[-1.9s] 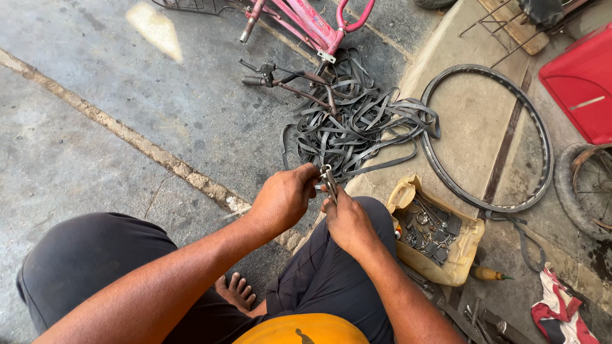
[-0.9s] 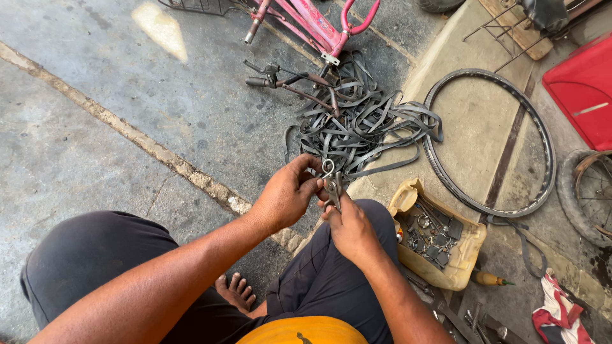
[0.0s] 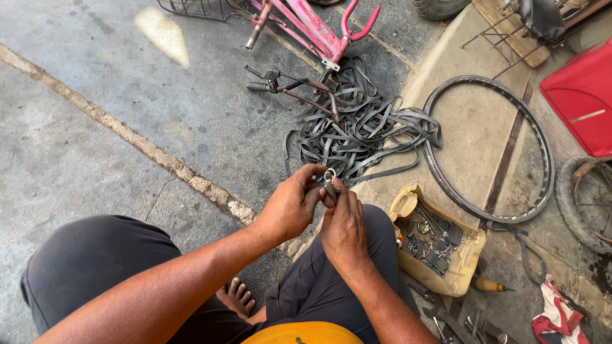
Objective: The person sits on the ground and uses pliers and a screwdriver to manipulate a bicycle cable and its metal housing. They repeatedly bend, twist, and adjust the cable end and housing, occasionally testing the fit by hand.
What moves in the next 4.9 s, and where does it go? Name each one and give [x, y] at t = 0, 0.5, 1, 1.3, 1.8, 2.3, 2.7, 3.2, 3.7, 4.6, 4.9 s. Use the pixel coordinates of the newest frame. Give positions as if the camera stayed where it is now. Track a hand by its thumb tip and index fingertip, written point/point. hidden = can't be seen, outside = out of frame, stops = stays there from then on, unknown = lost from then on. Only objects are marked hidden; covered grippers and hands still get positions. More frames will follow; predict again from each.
metal wire with looped end: [321, 184] [321, 178] [322, 181] [324, 183] [313, 174] [327, 181] [307, 204] [307, 205] [320, 214] [332, 218] [314, 259]
steel pliers: [333, 197] [332, 196] [332, 199] [333, 203] [330, 209] [360, 201] [345, 217] [340, 204] [351, 216] [368, 245] [344, 247]
left hand: [322, 187]/[326, 169] [321, 183]/[324, 172] [324, 185]/[328, 171] [325, 191]/[327, 181] [311, 171]/[319, 169] [323, 182]/[332, 172] [321, 178]/[341, 178] [320, 180]/[340, 179] [333, 195]/[331, 199] [333, 213]/[336, 216] [335, 230]/[346, 226]
right hand: [329, 207]/[338, 180] [326, 208]/[331, 187] [321, 203]/[325, 201] [321, 206]/[324, 210] [322, 221]/[321, 224] [353, 217]/[347, 199] [343, 231]/[331, 209] [340, 218]/[345, 196] [352, 224]/[361, 217] [370, 258]/[372, 255] [346, 270]/[356, 249]

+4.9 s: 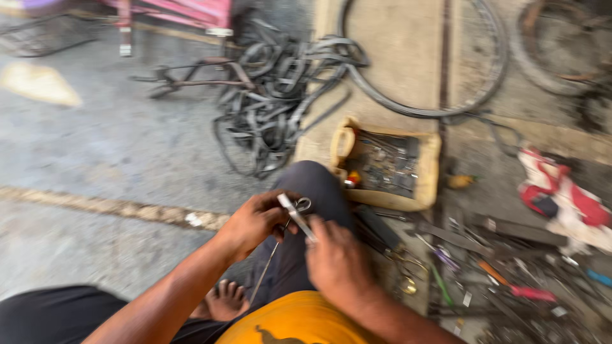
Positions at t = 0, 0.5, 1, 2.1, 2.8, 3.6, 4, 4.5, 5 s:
metal wire with looped end: [277, 244] [311, 218] [296, 166] [277, 181] [280, 232] [280, 202] [276, 200] [283, 200] [272, 206]
steel pliers: [300, 221] [295, 241] [295, 247] [310, 213] [310, 226] [311, 229] [310, 224] [311, 226] [299, 226]
left hand: [286, 208]/[299, 198] [295, 206]/[299, 216] [312, 276]/[311, 272] [313, 228]/[304, 235] [305, 231]/[295, 257] [307, 249]/[299, 244] [306, 235]/[301, 239] [308, 233]/[303, 238] [295, 234]/[287, 242]
right hand: [310, 242]/[314, 217] [321, 219]/[327, 219] [355, 186]/[354, 195] [329, 197]/[326, 198] [417, 234]/[420, 231] [329, 210]/[327, 224] [330, 207]/[332, 221] [338, 212]/[330, 225] [448, 254]/[449, 253]

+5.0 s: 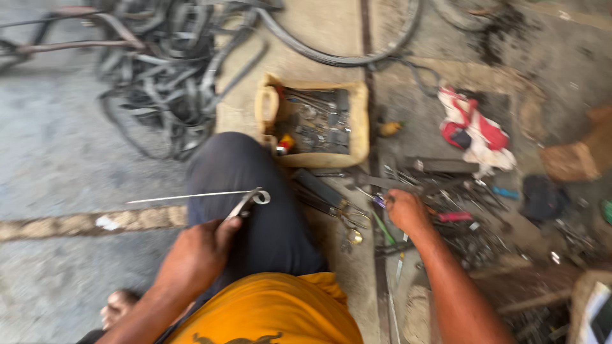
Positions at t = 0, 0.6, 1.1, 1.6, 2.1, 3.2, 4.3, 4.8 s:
metal wire with looped end: [201, 195] [207, 189] [217, 187] [219, 185] [254, 170] [268, 165] [240, 134] [211, 174]
steel pliers: [237, 210] [237, 213] [243, 214] [245, 216] [249, 218] [248, 180] [228, 195] [249, 205]
purple-handled screwdriver: [380, 202] [382, 204] [321, 201] [288, 204] [292, 217] [258, 245] [306, 199] [284, 188]
left hand: [233, 220]/[227, 229] [234, 222]/[218, 239] [244, 221]/[230, 237] [249, 221]/[234, 232] [250, 226]/[234, 231] [268, 206]/[244, 203] [227, 213]/[212, 210] [249, 225]/[236, 235]
right hand: [385, 201]/[386, 199] [383, 217]/[387, 197] [341, 207]/[327, 178] [311, 204]/[297, 185] [308, 224]/[306, 209] [269, 249]/[280, 231] [291, 169]/[289, 178] [275, 183]/[279, 195]

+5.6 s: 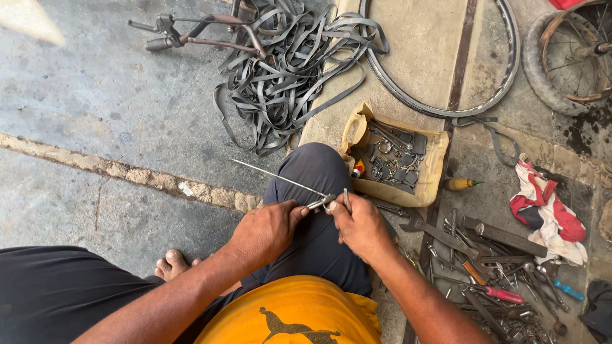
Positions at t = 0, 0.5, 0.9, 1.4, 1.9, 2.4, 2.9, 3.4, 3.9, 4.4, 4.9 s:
metal wire with looped end: [287, 181] [286, 174] [290, 172] [287, 171] [282, 170] [279, 173] [278, 171] [281, 169] [277, 168] [282, 177] [282, 178]
steel pliers: [311, 206] [311, 206] [313, 209] [311, 213] [313, 216] [312, 212] [313, 216] [313, 216] [308, 211] [315, 223] [313, 225]
purple-handled screwdriver: [348, 208] [352, 218] [346, 212] [347, 215] [347, 217] [348, 214] [345, 219] [348, 220] [346, 220] [345, 225] [346, 228]
left hand: [308, 208]/[297, 211] [306, 204]/[292, 212] [311, 207]/[289, 216] [309, 209]/[288, 218] [308, 214]/[284, 224] [308, 214]/[283, 221] [309, 213]/[278, 223] [306, 216]/[282, 223] [303, 214]/[274, 221] [309, 218]/[279, 230] [308, 221]/[278, 231]
right hand: [332, 203]/[332, 215] [362, 234]/[348, 206] [354, 222]/[353, 209] [348, 224]/[357, 215] [349, 227]/[358, 222] [354, 226]/[360, 219] [350, 230]/[356, 222] [353, 232]/[361, 223] [350, 233]/[359, 225] [346, 234]/[356, 226] [344, 235]/[358, 231]

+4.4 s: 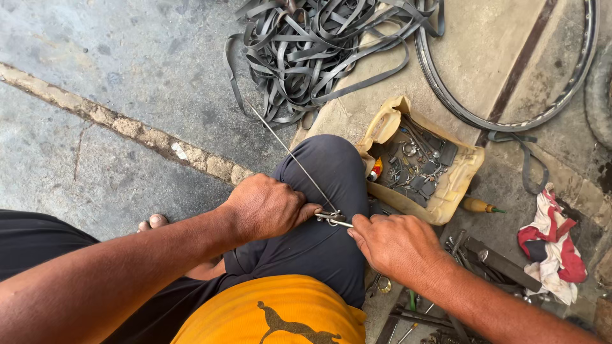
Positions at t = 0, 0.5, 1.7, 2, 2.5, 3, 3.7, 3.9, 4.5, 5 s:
metal wire with looped end: [295, 159] [295, 159] [285, 156] [283, 166] [331, 162] [307, 220] [294, 208] [297, 200] [293, 192] [306, 187]
steel pliers: [321, 216] [319, 217] [315, 197] [323, 196] [335, 231] [355, 248] [376, 241] [373, 198] [372, 184] [353, 182]
purple-handled screwdriver: [354, 226] [354, 229] [415, 235] [386, 277] hidden hidden hidden hidden hidden hidden
left hand: [317, 211]/[280, 215] [314, 213]/[280, 215] [317, 213]/[287, 204] [319, 212]/[296, 208] [324, 245]/[318, 223] [348, 205]/[349, 209] [326, 181]/[342, 170] [324, 177]/[339, 162] [322, 182]/[334, 161] [323, 186]/[332, 164]
right hand: [352, 235]/[364, 228] [349, 235]/[364, 233] [409, 239]/[418, 234] [378, 219]/[378, 206] [391, 172]/[386, 170] [376, 183]/[373, 178] [377, 214]/[394, 175] [368, 215]/[368, 179] [356, 195]/[349, 191] [350, 190]/[364, 149]

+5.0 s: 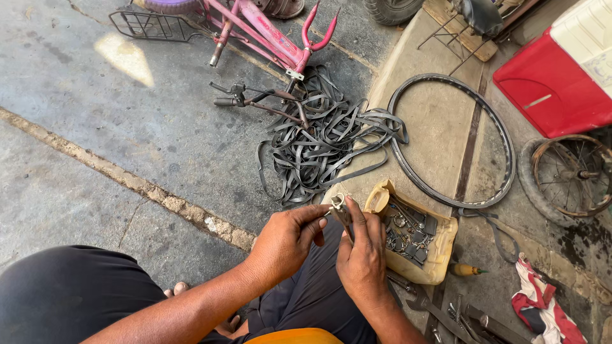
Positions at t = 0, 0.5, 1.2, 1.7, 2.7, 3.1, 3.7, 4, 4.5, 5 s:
metal wire with looped end: [311, 226] [305, 218] [254, 182] [249, 215] [249, 211] [249, 206] [229, 226] [238, 200] [216, 153] [258, 162]
steel pliers: [346, 224] [332, 212] [273, 180] [276, 190] [285, 180] [283, 180] [261, 191] [255, 195] [271, 184] [284, 188]
left hand: [323, 222]/[329, 209] [318, 215]/[319, 205] [268, 169]/[265, 180] [269, 180]/[267, 195] [262, 173]/[267, 162] [267, 175]/[271, 173] [255, 180]/[251, 202] [249, 195]/[251, 210] [221, 150]/[235, 154] [244, 142]/[255, 130]
right hand: [345, 236]/[351, 199] [325, 215]/[335, 220] [278, 185]/[286, 184] [287, 185]/[290, 188] [291, 194]/[296, 165] [288, 189]/[295, 182] [268, 193]/[275, 191] [267, 194]/[270, 197] [279, 192]/[281, 187] [270, 197]/[257, 196]

